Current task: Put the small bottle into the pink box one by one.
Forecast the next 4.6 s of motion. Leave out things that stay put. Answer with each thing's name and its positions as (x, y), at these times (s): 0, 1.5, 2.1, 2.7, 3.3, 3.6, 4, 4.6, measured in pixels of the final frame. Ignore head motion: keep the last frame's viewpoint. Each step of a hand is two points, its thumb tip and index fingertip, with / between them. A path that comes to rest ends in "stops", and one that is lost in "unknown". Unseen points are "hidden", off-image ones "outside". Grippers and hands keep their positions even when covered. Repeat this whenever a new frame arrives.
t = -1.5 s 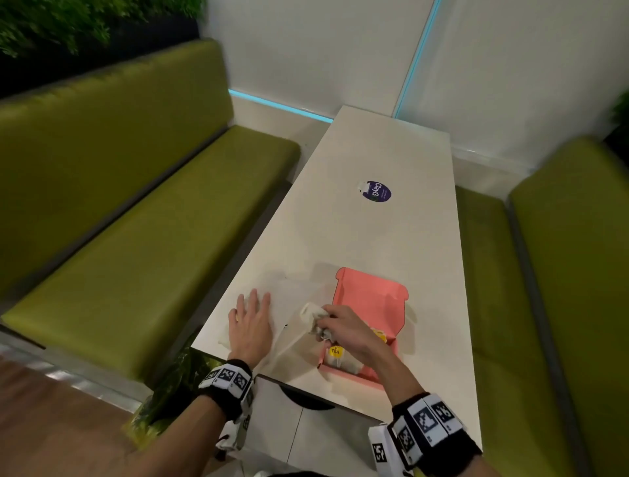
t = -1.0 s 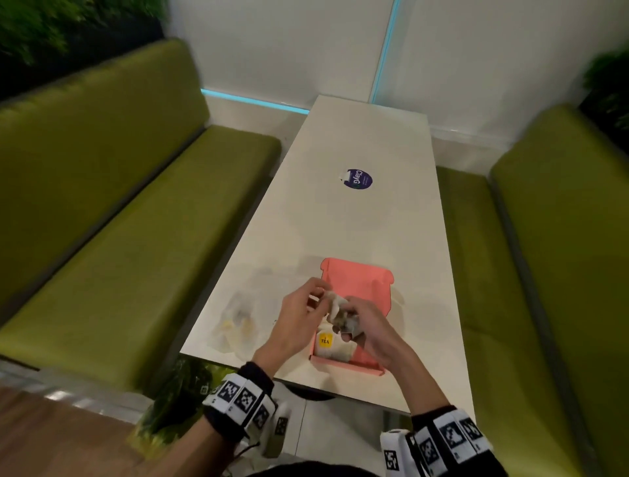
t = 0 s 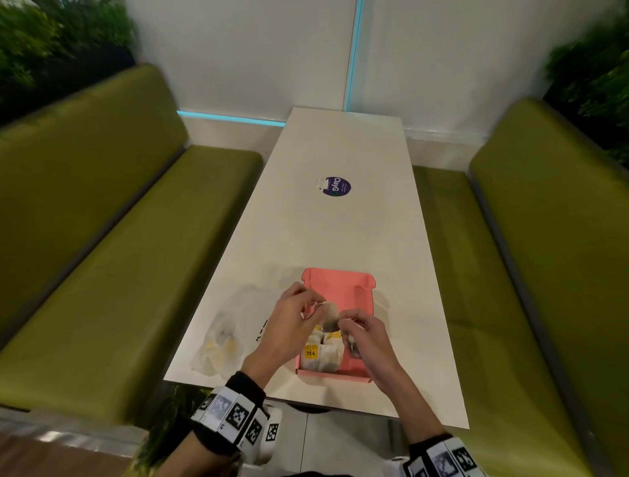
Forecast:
white tea bag with yellow tag: (329, 315) (348, 324) (353, 336) (349, 334) (349, 331) (349, 331) hidden hidden
white tea bag with yellow tag: hidden hidden hidden hidden hidden hidden (364, 334) (350, 332)
left hand: (324, 307)/(326, 307) (351, 314)/(353, 320) (341, 372)/(341, 361) (340, 380)/(342, 364) (341, 380)/(343, 362) (342, 375)/(343, 362) (360, 342)/(368, 323) (339, 323)/(342, 327)
right hand: (341, 324)/(336, 322) (349, 328)/(349, 334) (362, 346)/(361, 348) (358, 335)/(360, 334) (350, 350)/(345, 348) (348, 343)/(343, 346) (377, 309)/(348, 324) (360, 317)/(343, 329)

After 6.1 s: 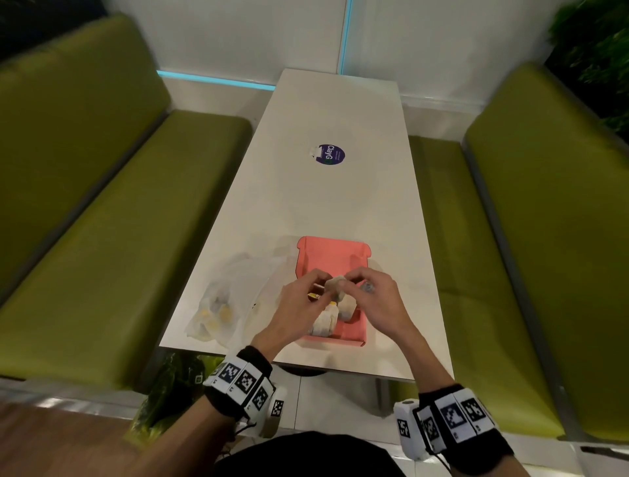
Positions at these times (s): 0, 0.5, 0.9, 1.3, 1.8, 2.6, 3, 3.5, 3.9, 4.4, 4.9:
white tea bag with yellow tag: (336, 287) (340, 289) (349, 308) (346, 299) (345, 302) hidden hidden hidden hidden hidden hidden
white tea bag with yellow tag: hidden hidden hidden hidden hidden (380, 308) (360, 302) (359, 301) (345, 296) (336, 284) (329, 290)
left hand: (338, 287)/(336, 287) (338, 294)/(336, 289) (348, 310)/(348, 301) (345, 329)/(349, 317) (340, 335)/(344, 318) (354, 311)/(351, 307) (357, 304)/(361, 286) (351, 296)/(352, 295) (334, 287)/(336, 285) (327, 276)/(325, 268) (324, 287)/(317, 270)
right hand: (339, 281)/(339, 283) (345, 281)/(343, 277) (361, 308)/(355, 312) (375, 308)/(368, 311) (360, 305)/(358, 304) (384, 275)/(374, 275) (373, 265)/(352, 266) (364, 280)/(347, 287) (362, 307)/(354, 300) (335, 290)/(340, 289) (340, 282)/(332, 267)

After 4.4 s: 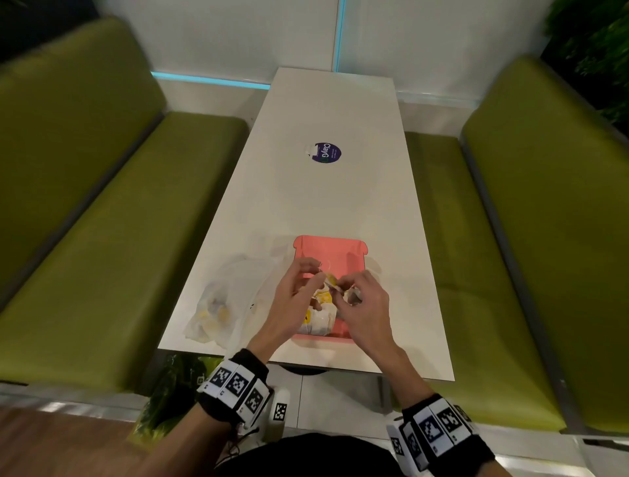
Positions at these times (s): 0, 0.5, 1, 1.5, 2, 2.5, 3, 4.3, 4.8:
white tea bag with yellow tag: (332, 283) (325, 289) (319, 292) (320, 297) (315, 293) (320, 297) (323, 277) (314, 273) (309, 272)
left hand: (323, 275)/(321, 267) (321, 286)/(313, 270) (317, 296)/(304, 274) (315, 295)/(301, 279) (303, 286)/(309, 287) (316, 286)/(317, 281) (332, 279)/(330, 274) (307, 273)/(309, 271) (303, 272)/(301, 273)
right hand: (331, 289)/(336, 287) (336, 281)/(328, 265) (313, 287)/(308, 282) (322, 278)/(324, 285) (334, 281)/(339, 285) (337, 267)/(332, 268) (345, 262)/(327, 253) (328, 301)/(321, 296) (317, 311)/(300, 312)

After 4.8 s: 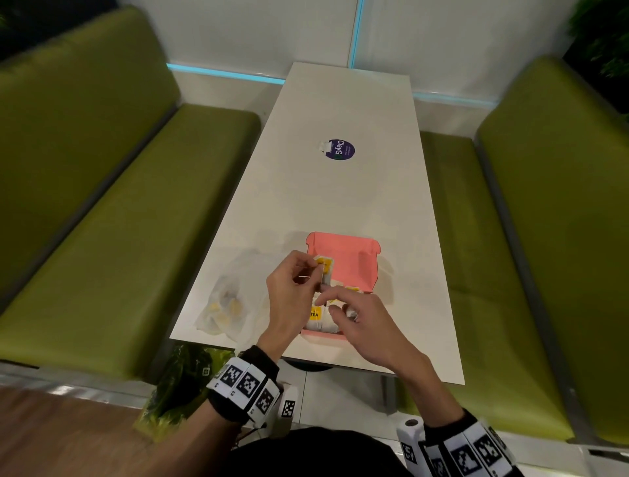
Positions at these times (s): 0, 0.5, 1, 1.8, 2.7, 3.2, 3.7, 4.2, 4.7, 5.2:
white tea bag with yellow tag: (323, 269) (326, 265) (341, 281) (352, 309) stops
white tea bag with yellow tag: hidden hidden hidden hidden hidden (368, 310) (354, 299) (350, 301) (349, 294) (344, 289)
left hand: (318, 268)/(316, 270) (321, 265)/(315, 257) (338, 281)/(336, 278) (345, 336)/(350, 324) (348, 340)/(352, 325) (353, 311)/(353, 303) (342, 289)/(341, 294) (344, 284)/(348, 283) (336, 288)/(340, 291) (331, 281)/(339, 282)
right hand: (331, 308)/(315, 309) (349, 275)/(346, 273) (345, 286)/(343, 292) (362, 308)/(360, 307) (358, 319)/(352, 319) (388, 277)/(357, 288) (365, 302)/(360, 303) (357, 298)/(356, 293) (363, 294)/(360, 294) (355, 307)/(348, 305)

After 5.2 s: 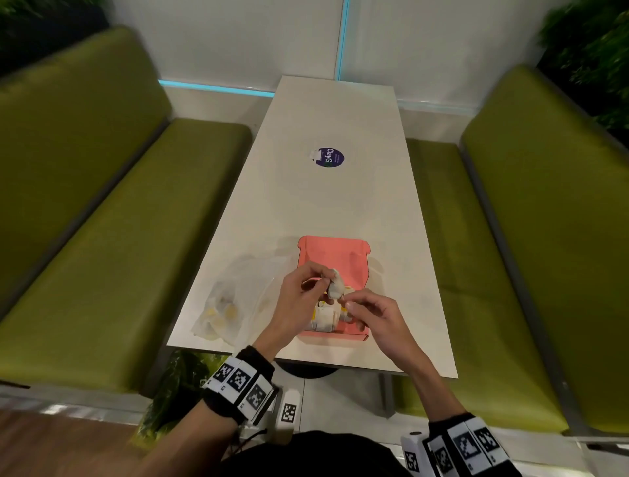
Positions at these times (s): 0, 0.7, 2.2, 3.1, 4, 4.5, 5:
white tea bag with yellow tag: (336, 287) (336, 288) (335, 279) (334, 281) (347, 308) stops
left hand: (323, 280)/(331, 281) (330, 282)/(324, 269) (341, 289)/(332, 275) (334, 278)/(334, 281) (328, 326)/(332, 324) stops
right hand: (348, 304)/(341, 302) (345, 281)/(345, 276) (343, 270)/(344, 271) (340, 285)/(336, 285) (359, 313)/(354, 317) (350, 311)/(357, 307) (359, 323)/(343, 319)

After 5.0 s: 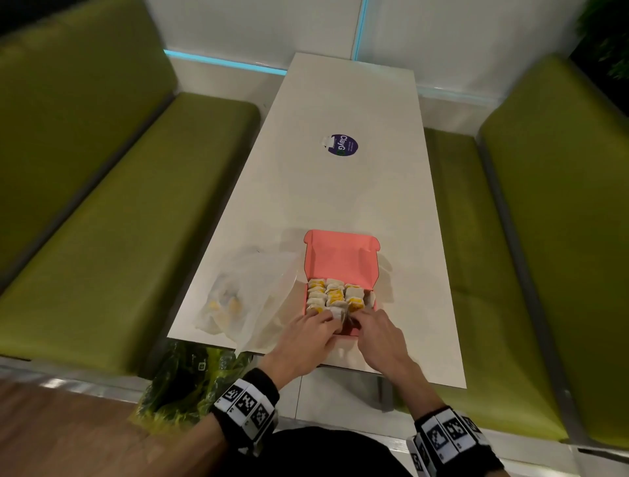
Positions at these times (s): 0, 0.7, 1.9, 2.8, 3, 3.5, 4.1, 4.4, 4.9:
translucent plastic bag: (244, 297) (248, 295) (257, 301) (247, 307) (243, 293) (257, 293) (264, 295) (246, 290) (246, 290)
handful of white tea bags with yellow tags: hidden hidden hidden hidden hidden hidden (295, 286) (321, 287) (339, 284)
left hand: (336, 332)/(339, 328) (252, 291)/(250, 290) (210, 297)/(212, 301) (199, 300)/(200, 307) (192, 301)/(192, 308) (242, 282)/(252, 262) (255, 295)/(253, 277) (280, 276)/(283, 264) (329, 273)/(327, 278)
right hand: (368, 326)/(351, 321) (269, 307)/(263, 305) (258, 332)/(260, 323) (262, 330)/(267, 317) (284, 321)/(294, 316) (275, 299)/(273, 300) (286, 287)/(289, 292) (312, 290)/(307, 290) (340, 288)/(334, 292)

